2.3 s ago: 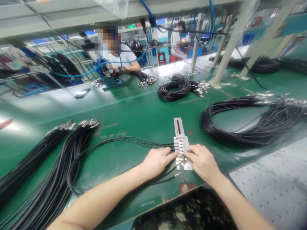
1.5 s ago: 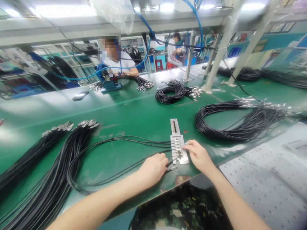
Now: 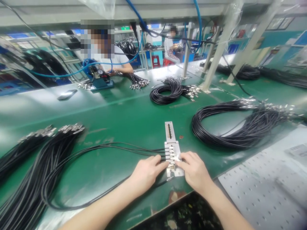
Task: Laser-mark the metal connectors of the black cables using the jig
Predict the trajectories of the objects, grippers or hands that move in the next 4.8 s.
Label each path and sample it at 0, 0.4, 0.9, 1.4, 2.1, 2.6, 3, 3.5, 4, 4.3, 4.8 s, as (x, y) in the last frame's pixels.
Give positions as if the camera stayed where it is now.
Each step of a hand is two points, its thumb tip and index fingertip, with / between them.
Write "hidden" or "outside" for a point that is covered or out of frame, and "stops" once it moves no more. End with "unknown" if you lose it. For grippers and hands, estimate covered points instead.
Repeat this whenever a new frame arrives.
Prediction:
metal jig with hinged lid: (174, 157) (173, 158) (174, 159) (173, 157) (174, 157) (174, 156) (173, 156) (174, 155) (174, 162) (176, 161) (293, 221)
small bunch of black cables: (86, 150) (86, 152) (77, 157) (83, 154) (89, 151) (91, 149) (83, 152) (96, 148) (101, 151) (107, 151) (236, 227)
left hand: (159, 166)/(168, 162) (160, 169)/(168, 163) (154, 187)/(153, 190) (161, 170)/(159, 174) (160, 170)/(164, 168) (160, 174)/(170, 167) (169, 186)/(176, 175) (169, 187)/(174, 179) (160, 161)/(167, 151) (171, 149)/(173, 148) (268, 196)/(267, 194)
right hand: (184, 164)/(175, 165) (183, 163)/(175, 164) (189, 166)/(177, 163) (191, 166)/(180, 163) (187, 167)/(176, 168) (185, 166)/(176, 169) (178, 137)/(173, 133) (165, 125)/(168, 119) (178, 181)/(177, 176) (169, 173)/(176, 171) outside

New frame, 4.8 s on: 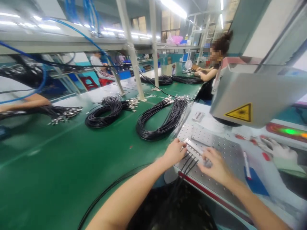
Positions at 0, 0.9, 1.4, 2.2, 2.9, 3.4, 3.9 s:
metal jig with hinged lid: (196, 151) (203, 149) (203, 148) (200, 147) (200, 147) (202, 149) (204, 149)
small bunch of black cables: (180, 179) (200, 176) stops
white marker with red end: (247, 164) (247, 164) (257, 163) (212, 142) (216, 144) (231, 150) (248, 164)
left hand: (185, 148)/(186, 146) (192, 149)/(194, 150) (192, 149)/(194, 150) (194, 148)/(192, 151) (194, 148)/(192, 150) (192, 149)/(193, 150) (192, 147)/(194, 138)
right hand: (202, 162)/(204, 161) (216, 156)/(216, 156) (254, 160)/(253, 162) (199, 140)/(203, 145) (204, 141)/(208, 147) (217, 147)/(224, 154) (252, 159)/(241, 153)

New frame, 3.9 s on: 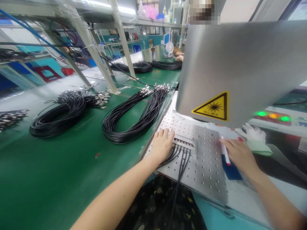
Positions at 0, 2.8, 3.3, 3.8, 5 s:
metal jig with hinged lid: (184, 142) (184, 143) (184, 143) (184, 141) (175, 142)
small bunch of black cables: (181, 172) (178, 164) (178, 164) (164, 162) (162, 169)
white marker with red end: (225, 151) (241, 158) stops
right hand: (229, 146)/(219, 142) (239, 162)/(235, 160) (221, 158)/(220, 150) (197, 152)/(196, 142) (183, 152)/(183, 149)

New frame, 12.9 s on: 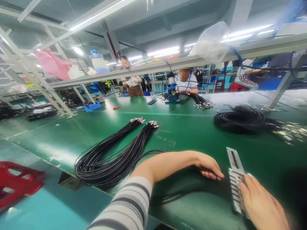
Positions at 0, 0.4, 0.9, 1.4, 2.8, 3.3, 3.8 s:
metal jig with hinged lid: (238, 187) (240, 188) (243, 191) (244, 191) hidden (235, 186) (252, 197)
small bunch of black cables: (201, 186) (205, 186) (205, 186) (199, 191) (107, 139) (118, 136) hidden
left hand: (229, 183)/(219, 180) (228, 180)/(220, 179) (225, 180)/(216, 172) (221, 197)/(216, 190) (141, 115)/(138, 116) (138, 125)/(133, 124) unknown

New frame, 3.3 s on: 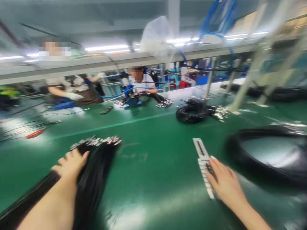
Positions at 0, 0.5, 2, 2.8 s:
metal jig with hinged lid: (207, 174) (221, 180) stops
small bunch of black cables: hidden hidden outside (287, 182)
right hand: (208, 172)/(208, 161) (250, 153)/(245, 151) outside outside

